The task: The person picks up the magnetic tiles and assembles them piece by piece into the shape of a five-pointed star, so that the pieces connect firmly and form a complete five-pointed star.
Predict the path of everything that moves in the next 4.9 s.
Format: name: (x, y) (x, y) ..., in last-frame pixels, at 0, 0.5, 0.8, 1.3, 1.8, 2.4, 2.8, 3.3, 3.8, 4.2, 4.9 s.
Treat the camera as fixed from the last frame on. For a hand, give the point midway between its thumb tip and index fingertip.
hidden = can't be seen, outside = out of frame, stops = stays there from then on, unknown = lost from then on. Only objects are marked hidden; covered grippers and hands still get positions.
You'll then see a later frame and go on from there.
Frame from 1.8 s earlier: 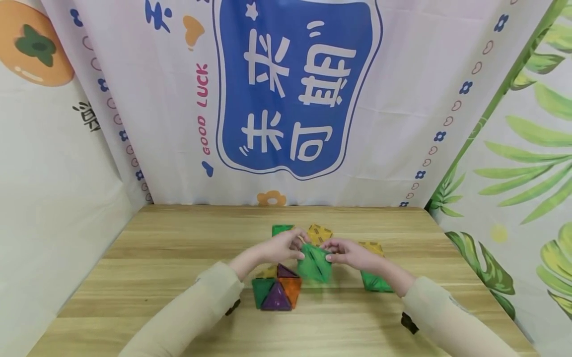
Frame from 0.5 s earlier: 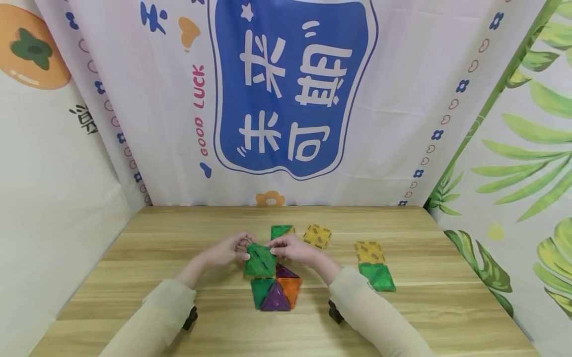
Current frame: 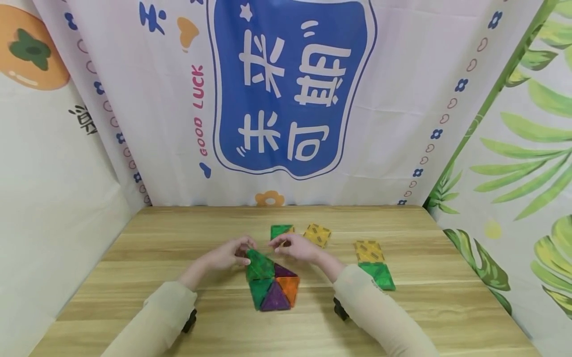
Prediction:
multicolored pentagon tile base: (274, 291) (278, 293) (278, 295) (279, 297) stops
green magnetic tile pair: (260, 266) (260, 274) (259, 277) (260, 280) (259, 286) (259, 286) (259, 286) (259, 286) (259, 286) (259, 286) (258, 296)
green and yellow tile pair: (282, 232) (283, 234) (283, 235) (287, 235) (293, 242) (291, 252) (289, 255) (286, 266) (284, 269) (283, 269) (277, 269)
left hand: (246, 255) (245, 268) (245, 271) (245, 273) (246, 277) (267, 242) (274, 250) (267, 260) (266, 267) (266, 266) (267, 259)
right hand: (265, 247) (279, 230) (278, 233) (281, 233) (288, 232) (286, 238) (282, 241) (280, 249) (280, 254) (290, 246) (306, 235)

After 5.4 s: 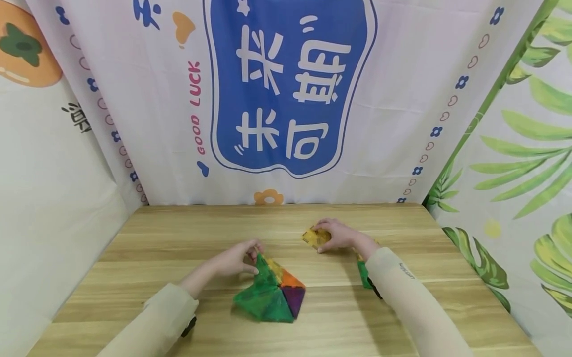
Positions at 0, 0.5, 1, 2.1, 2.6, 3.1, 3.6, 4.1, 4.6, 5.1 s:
multicolored pentagon tile base: (282, 297) (287, 294) (294, 292) (296, 290) (296, 290) (296, 290) (296, 290) (296, 290) (295, 289) (293, 284)
green magnetic tile pair: (257, 302) (266, 305) (279, 309) (286, 309) (286, 309) (286, 309) (286, 309) (286, 309) (287, 310) (293, 306)
green and yellow tile pair: (270, 274) (268, 275) (271, 281) (270, 285) (270, 285) (270, 285) (270, 285) (270, 285) (268, 288) (267, 294)
yellow magnetic tile pair: (316, 237) (318, 239) (319, 240) (300, 244) (292, 247) (291, 257) (290, 263) (287, 265) (284, 265) (276, 266)
left hand: (254, 262) (252, 269) (252, 278) (275, 247) (273, 247) (270, 258) (270, 265) (275, 253) (274, 257) (264, 259)
right hand: (307, 239) (308, 240) (308, 240) (291, 245) (288, 236) (288, 244) (286, 251) (296, 244) (349, 235) (357, 248)

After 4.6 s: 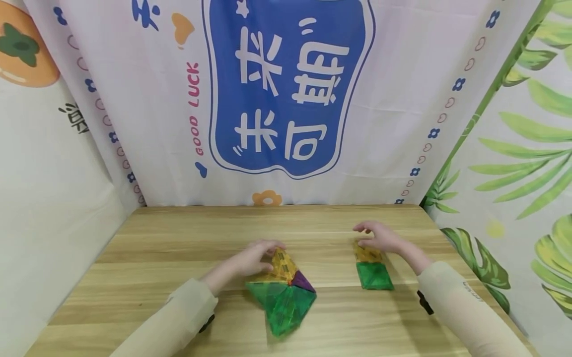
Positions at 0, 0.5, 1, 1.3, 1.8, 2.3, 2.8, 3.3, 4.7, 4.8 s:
yellow magnetic tile pair: (282, 266) (274, 267) (273, 268) (273, 268) (264, 266) stops
yellow magnetic tile pair: (368, 252) (366, 250) (365, 251) (366, 251) (359, 249) (356, 256) (353, 257) (350, 255) (351, 244) (350, 243)
green magnetic tile pair: (374, 276) (374, 276) (373, 275) (372, 274) (366, 271) (355, 277) (344, 280) stops
left hand: (272, 258) (263, 260) (260, 263) (260, 263) (270, 255) (309, 269) (326, 283) (324, 287) (323, 265) (321, 262)
right hand: (347, 236) (355, 248) (358, 252) (354, 248) (347, 243) (345, 247) (342, 246) (338, 243) (339, 233) (339, 232)

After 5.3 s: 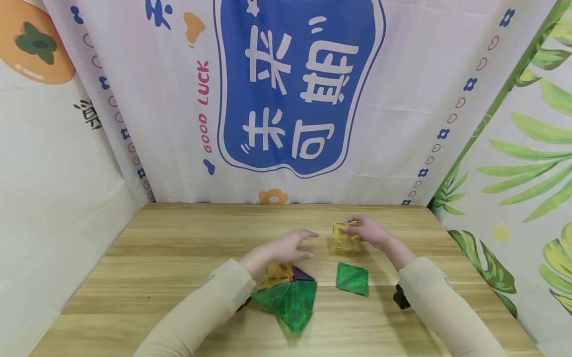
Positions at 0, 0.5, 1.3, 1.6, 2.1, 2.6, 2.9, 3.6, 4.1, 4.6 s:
green magnetic tile pair: (298, 305) (298, 305) (304, 297) stops
yellow magnetic tile pair: (279, 272) (278, 269) (273, 275) (272, 277) stops
yellow magnetic tile pair: (346, 238) (341, 239) (328, 237) (321, 236) (304, 238) (292, 244) (292, 245) (291, 257) stops
left hand: (307, 245) (278, 260) (266, 270) (265, 271) (276, 234) (280, 231) (279, 234) (278, 247) (276, 245) (276, 252)
right hand: (336, 227) (333, 228) (323, 225) (317, 223) (303, 226) (290, 232) (291, 234) (288, 248) (296, 242) (327, 247)

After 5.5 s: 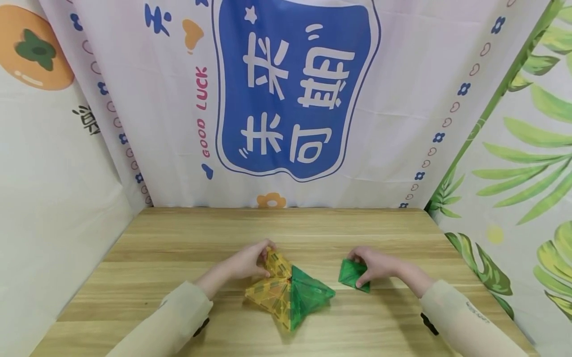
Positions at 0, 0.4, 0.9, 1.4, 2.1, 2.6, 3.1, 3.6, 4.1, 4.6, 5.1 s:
green magnetic tile pair: (310, 289) (312, 283) (313, 281) (313, 281) (315, 279) stops
green and yellow tile pair: (291, 306) (298, 304) (301, 303) (303, 304) (309, 301) (311, 301) stops
yellow magnetic tile pair: (268, 294) (273, 296) (274, 297) (276, 298) (280, 302) (282, 302) stops
yellow magnetic tile pair: (277, 264) (276, 266) (275, 268) (276, 270) (277, 275) stops
green magnetic tile pair: (355, 275) (359, 270) (360, 268) (363, 261) (351, 235) (335, 235) (317, 237) (301, 241) (298, 251) (296, 256) (295, 259)
left hand: (266, 262) (264, 264) (263, 267) (263, 267) (262, 270) (264, 273) (270, 254) (286, 232) (283, 241) (281, 248) (277, 252)
right hand: (343, 272) (350, 267) (351, 268) (354, 255) (345, 233) (329, 230) (315, 228) (299, 230) (296, 241) (294, 247) (298, 247)

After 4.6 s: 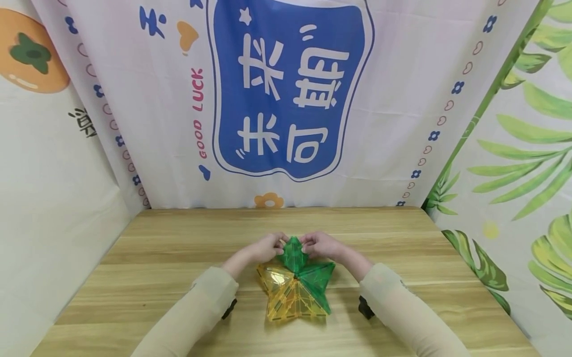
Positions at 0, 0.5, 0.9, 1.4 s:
left hand: (279, 247) (275, 252) (260, 259) (254, 265)
right hand: (292, 247) (296, 247) (315, 252) (320, 262)

